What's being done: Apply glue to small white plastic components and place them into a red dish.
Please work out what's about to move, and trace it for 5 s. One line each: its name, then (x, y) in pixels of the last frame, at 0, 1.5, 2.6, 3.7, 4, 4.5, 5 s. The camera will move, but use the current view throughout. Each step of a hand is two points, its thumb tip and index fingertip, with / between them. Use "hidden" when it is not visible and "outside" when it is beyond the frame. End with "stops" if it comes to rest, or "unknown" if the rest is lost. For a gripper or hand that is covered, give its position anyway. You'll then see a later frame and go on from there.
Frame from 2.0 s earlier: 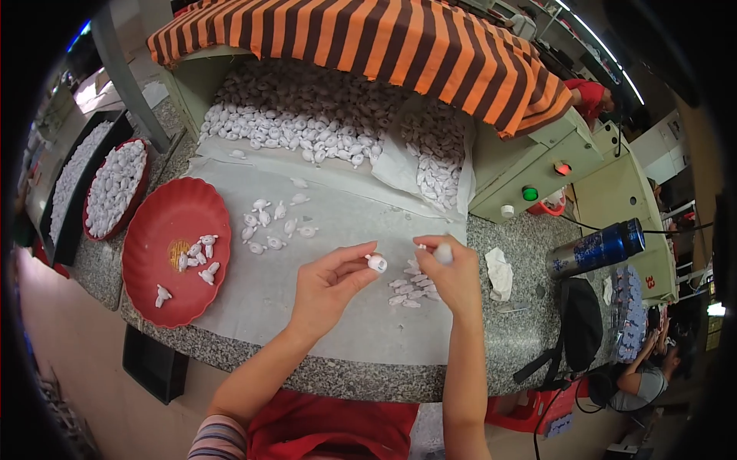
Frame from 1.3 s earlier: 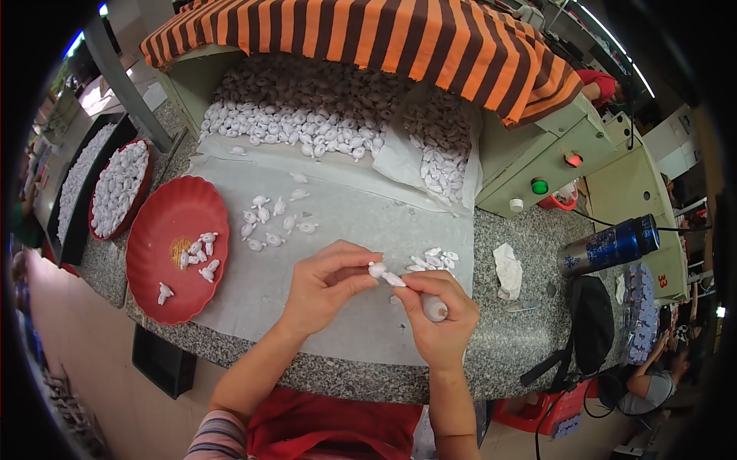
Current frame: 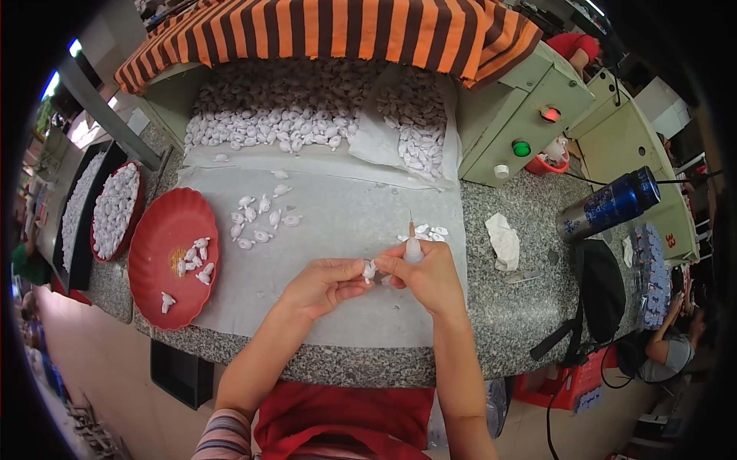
glue bottle with needle tip: (413, 251) (513, 245) (395, 276) (410, 287) (397, 298) (391, 298) (391, 300)
crumpled white tissue: (503, 242) (500, 231) (365, 278) (512, 227) stops
white plastic figurine body: (370, 271) (364, 267) (326, 242) (348, 246) stops
left hand: (358, 261)/(367, 268) (347, 248)/(364, 244) (325, 245)/(310, 229) (345, 258)/(347, 235) (340, 260)/(343, 236) stops
right hand: (382, 258)/(384, 258) (503, 240)/(517, 238) (373, 272)/(377, 262) (395, 283)/(406, 257) (385, 296)/(392, 272) (382, 295)/(387, 273) (380, 298)/(383, 274)

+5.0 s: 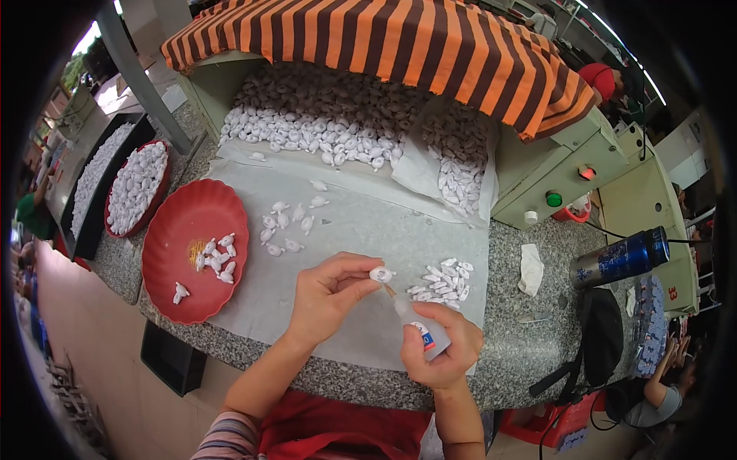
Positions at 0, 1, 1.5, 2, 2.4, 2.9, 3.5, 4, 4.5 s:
glue bottle with needle tip: (424, 330) (428, 330) (421, 329) (418, 298) (417, 256) (409, 248) (412, 246) (411, 252) (410, 258)
white plastic figurine body: (381, 274) (380, 274) (376, 273) (355, 253) hidden hidden hidden hidden hidden
left hand: (373, 284)/(377, 262) (371, 283)/(376, 262) (367, 284)/(370, 263) (354, 260)/(352, 245) (380, 276)/(379, 253) (360, 255)/(357, 241) (360, 254)/(356, 241) (352, 249)/(351, 237) (362, 249)/(360, 235)
right hand: (413, 326)/(421, 305) (414, 322)/(426, 305) (408, 322)/(419, 302) (408, 289)/(419, 271) (409, 256)/(405, 229) (401, 252)/(402, 225) (407, 255)/(406, 229) (389, 271)/(389, 243) (406, 270)/(406, 239)

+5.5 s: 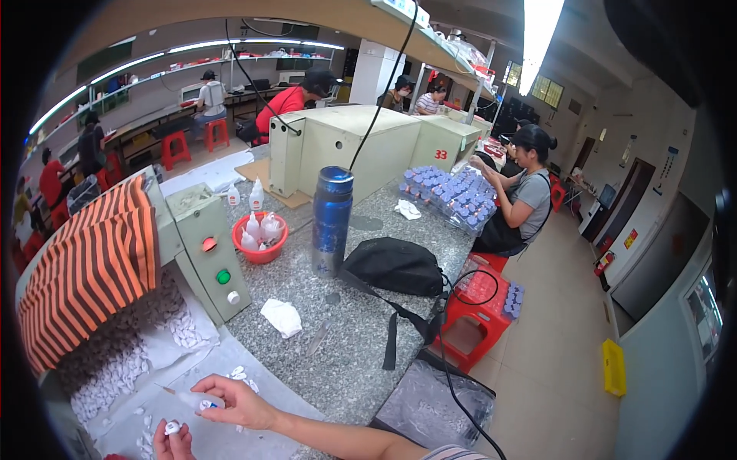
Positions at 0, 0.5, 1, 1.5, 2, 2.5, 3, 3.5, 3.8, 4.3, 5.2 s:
glue bottle with needle tip: (204, 402) (227, 412) (232, 446) (232, 444) (231, 447) (234, 383) (239, 410) (237, 409) (237, 419) (239, 422) (235, 404)
white plastic figurine body: (173, 428) (177, 434) (171, 438) (171, 436) (170, 437) (166, 433) (162, 435) (191, 431) (193, 431) (197, 433) (220, 437)
left hand: (174, 433)/(170, 420) (189, 440)/(179, 428) (191, 441)/(179, 428) (191, 442)/(178, 428) (191, 442)/(176, 428) (186, 437)/(172, 423) (179, 437)/(166, 424) (204, 432)/(195, 416) (212, 434)/(200, 418) (215, 437)/(204, 422) (220, 433)/(232, 430)
right hand: (206, 413)/(192, 388) (229, 420)/(215, 399) (231, 447)/(211, 430) (229, 445)/(212, 429) (228, 448)/(210, 433) (236, 387)/(230, 381) (236, 414)/(236, 404) (219, 419)/(216, 408) (223, 425)/(215, 417) (223, 430)/(219, 424) (224, 425)/(226, 420)

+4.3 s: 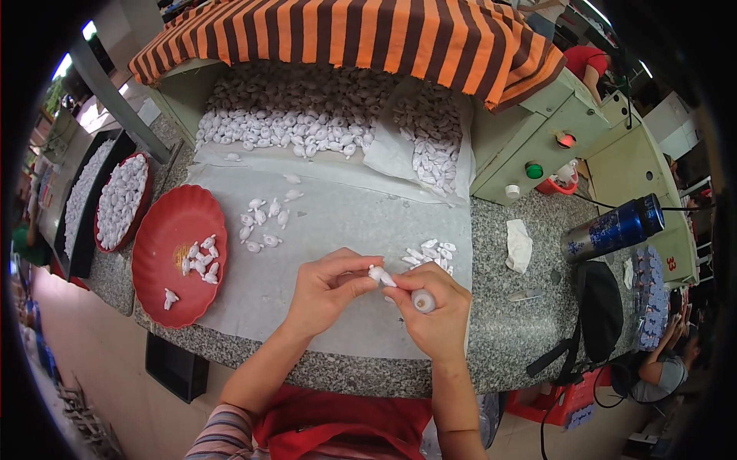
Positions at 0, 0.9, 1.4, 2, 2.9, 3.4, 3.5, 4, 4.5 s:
glue bottle with needle tip: (423, 300) (429, 277) (428, 285) (406, 287) (416, 279) (433, 276) (436, 291) (512, 239) (524, 214)
white plastic figurine body: (377, 274) (382, 290) (381, 282) (214, 245) (175, 265) stops
white plastic figurine body: hidden hidden hidden hidden (385, 276) (374, 261) (371, 254) (360, 253) (366, 251)
left hand: (371, 283)/(379, 260) (373, 279)/(383, 285) (374, 276)/(380, 264) (209, 235)/(204, 224) (378, 260)/(395, 260) (365, 258)/(375, 244) (359, 255)/(369, 237) stops
right hand: (393, 288)/(400, 281) (393, 281)/(398, 278) (398, 280)/(399, 274) (375, 288)/(379, 258) (394, 294)/(396, 273) (423, 286)/(436, 251) (425, 295)/(440, 265) (505, 227)/(511, 216) (511, 189)/(515, 196)

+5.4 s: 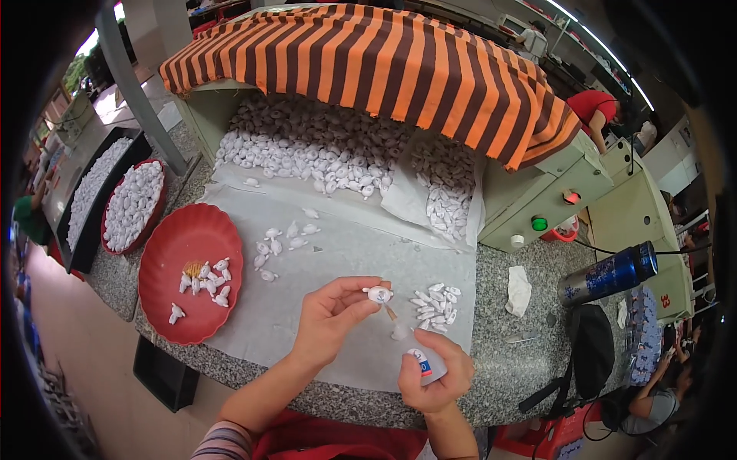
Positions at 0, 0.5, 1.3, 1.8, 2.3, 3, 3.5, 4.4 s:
glue bottle with needle tip: (421, 356) (421, 357) (426, 357) (426, 358) (423, 360) (519, 298) (478, 340) (430, 361)
crumpled white tissue: (518, 291) (518, 291) (518, 291) (518, 291) (518, 291) (504, 287) (435, 325) (502, 297)
white plastic figurine body: (379, 294) (380, 295) (379, 296) (379, 296) (379, 296) (407, 324) (381, 299) (387, 301)
right hand: (408, 356)/(422, 332) (407, 353)/(422, 332) (414, 353)/(427, 332) (414, 354)/(426, 333) (413, 355)/(425, 334) (511, 298)/(518, 296) (455, 337)/(456, 321) (420, 362)/(435, 338)

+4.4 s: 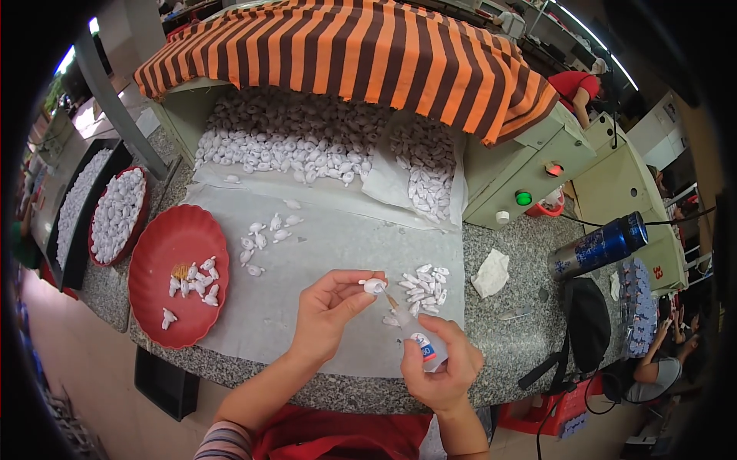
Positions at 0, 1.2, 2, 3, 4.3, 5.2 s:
glue bottle with needle tip: (423, 343) (388, 327) (425, 345) (423, 294) (451, 342) (439, 399)
white plastic figurine body: (374, 286) (348, 267) (384, 304) (385, 308) (164, 257) (164, 257)
small white plastic limb piece: hidden hidden (393, 313) (389, 301) (160, 263) (160, 263)
left hand: (367, 295)/(369, 274) (341, 268)/(346, 250) (377, 311)/(386, 291) (373, 296)/(384, 303) (363, 320)/(381, 299) (376, 333)/(378, 303)
right hand: (413, 345)/(426, 319) (392, 327)/(393, 315) (390, 325)/(405, 320) (391, 292)/(395, 291) (438, 347)/(448, 318) (423, 392)/(440, 370)

